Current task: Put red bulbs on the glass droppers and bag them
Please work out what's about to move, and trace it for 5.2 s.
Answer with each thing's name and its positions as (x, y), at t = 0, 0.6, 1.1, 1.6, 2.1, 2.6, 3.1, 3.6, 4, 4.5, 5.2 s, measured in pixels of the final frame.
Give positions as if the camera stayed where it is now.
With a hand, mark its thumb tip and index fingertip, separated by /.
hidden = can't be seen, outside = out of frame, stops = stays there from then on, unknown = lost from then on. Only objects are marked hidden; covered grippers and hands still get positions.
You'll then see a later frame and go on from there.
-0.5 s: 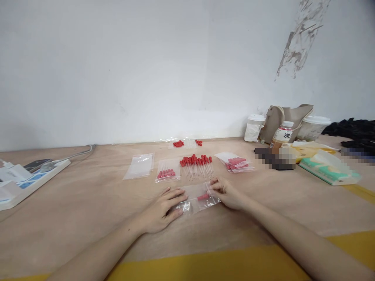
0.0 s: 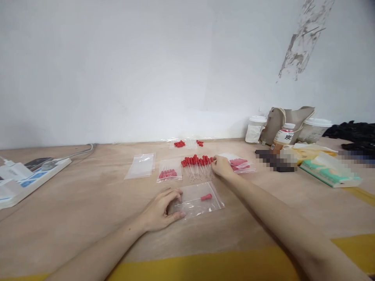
glass dropper with red bulb: (213, 165) (226, 172) (208, 189) (200, 199) (199, 198) (199, 198) (199, 198) (199, 198) hidden hidden hidden
glass dropper with red bulb: hidden hidden hidden hidden hidden (211, 166) (220, 167) (224, 181) (207, 191) (199, 197) hidden
left hand: (184, 213)/(182, 204) (182, 209)/(188, 199) (183, 209)/(189, 194) (183, 209)/(189, 195) (183, 210)/(191, 198) (183, 210)/(191, 198) unknown
right hand: (215, 164)/(213, 162) (222, 169)/(223, 159) (218, 183)/(218, 181) (214, 196)/(213, 194) (215, 179)/(217, 176) (208, 166)/(209, 166) (217, 165)/(219, 160) (225, 175)/(230, 173) (217, 186)/(217, 183) (212, 188)/(215, 185) (216, 169)/(217, 160)

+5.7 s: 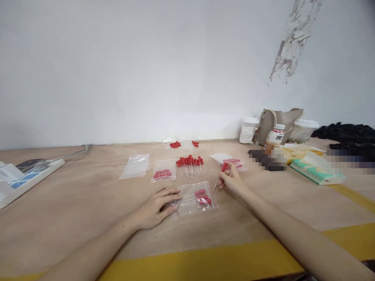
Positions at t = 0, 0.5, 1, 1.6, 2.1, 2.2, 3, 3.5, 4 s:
glass dropper with red bulb: (220, 177) (213, 181) (188, 194) stops
glass dropper with red bulb: hidden hidden hidden hidden (206, 167) (210, 168) (217, 182) (215, 182) (214, 188)
right hand: (219, 175)/(223, 163) (212, 176)/(219, 169) (207, 184)/(210, 186) (210, 178)/(209, 177) (206, 169)/(206, 164) (210, 169)/(211, 160) (216, 176)/(222, 168) (218, 176)/(224, 172) (220, 187)/(222, 185)

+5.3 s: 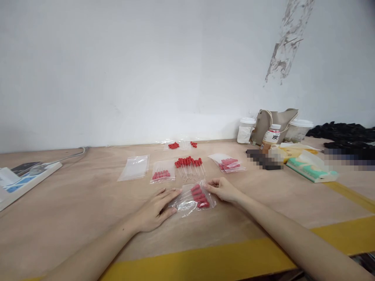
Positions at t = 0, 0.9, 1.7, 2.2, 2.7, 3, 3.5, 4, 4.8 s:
clear zip bag: (193, 199) hidden (164, 170) stops
clear zip bag: (134, 168) (134, 168) (134, 168) (138, 167) (178, 197) (180, 197) (194, 209) (190, 201) (189, 194)
glass dropper with red bulb: hidden hidden hidden hidden (204, 168) (210, 167) (218, 182) (207, 190) (200, 194)
left hand: (175, 209)/(183, 191) (155, 185)/(155, 174) (143, 180)/(136, 180) (140, 169)/(140, 162) (160, 193)/(163, 191) (169, 209)/(175, 198) (181, 215)/(188, 203) (179, 209)/(181, 199) (169, 194)/(173, 189)

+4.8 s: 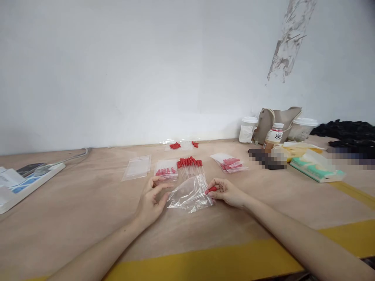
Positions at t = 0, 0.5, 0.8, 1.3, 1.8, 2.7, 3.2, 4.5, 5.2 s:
glass dropper with red bulb: (202, 194) (200, 199) (200, 196) (194, 203) stops
glass dropper with red bulb: hidden hidden hidden hidden (206, 168) (219, 178) (216, 181) (204, 194) (193, 191)
left hand: (170, 194)/(175, 189) (180, 214)/(190, 203) (181, 214)/(191, 200) (181, 213)/(192, 203) (176, 212)/(187, 207) (174, 208)/(187, 205) (175, 208)/(187, 205) (175, 207)/(185, 196) (176, 207)/(186, 198)
right hand: (210, 196)/(210, 191) (210, 196)/(209, 191) (212, 192)/(212, 181) (208, 197)/(204, 183) (205, 167)/(207, 165) (218, 173)/(223, 164) (217, 176)/(224, 170) (211, 194)/(213, 193) (207, 192)/(206, 192)

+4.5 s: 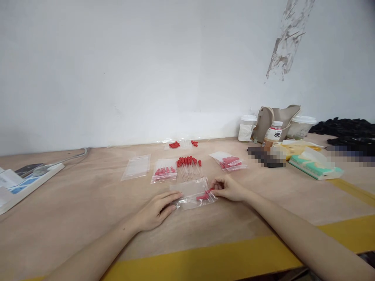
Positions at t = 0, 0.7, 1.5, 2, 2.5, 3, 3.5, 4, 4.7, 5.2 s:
glass dropper with red bulb: (203, 193) (192, 190) hidden hidden hidden hidden hidden hidden hidden hidden
glass dropper with red bulb: (200, 169) (200, 169) (200, 169) (200, 168) (226, 170) (211, 181) (204, 190) (197, 193) hidden hidden
glass dropper with red bulb: hidden hidden hidden hidden hidden hidden hidden hidden (200, 166) (220, 168)
right hand: (210, 193)/(212, 192) (206, 191)/(205, 190) (205, 165)/(207, 162) (199, 168)/(201, 166) (227, 161)/(231, 156) (217, 176)/(220, 174) (212, 193)/(214, 186) (210, 186)/(207, 185) (197, 168)/(200, 166) (217, 166)/(222, 150)

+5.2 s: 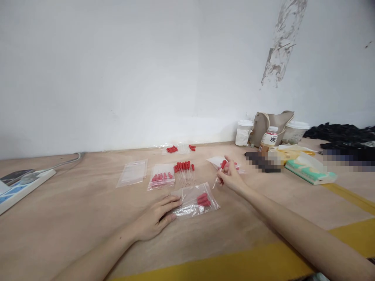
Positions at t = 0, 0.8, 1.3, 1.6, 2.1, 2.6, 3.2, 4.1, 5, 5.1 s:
glass dropper with red bulb: (219, 174) (209, 189) (198, 198) (194, 198) (197, 202) (195, 202) (190, 198) stops
glass dropper with red bulb: (193, 173) (193, 173) (193, 173) (193, 173) (193, 173) (193, 173) (193, 173) (222, 173) (212, 183) (209, 184)
right hand: (215, 172)/(221, 155) (214, 183)/(214, 183) (208, 186)/(209, 188) (204, 189)/(204, 195) (205, 195)/(210, 193) (205, 193)/(206, 197) (204, 179)/(205, 174) (222, 168)/(224, 158) (214, 179)/(218, 174) (213, 181)/(215, 176)

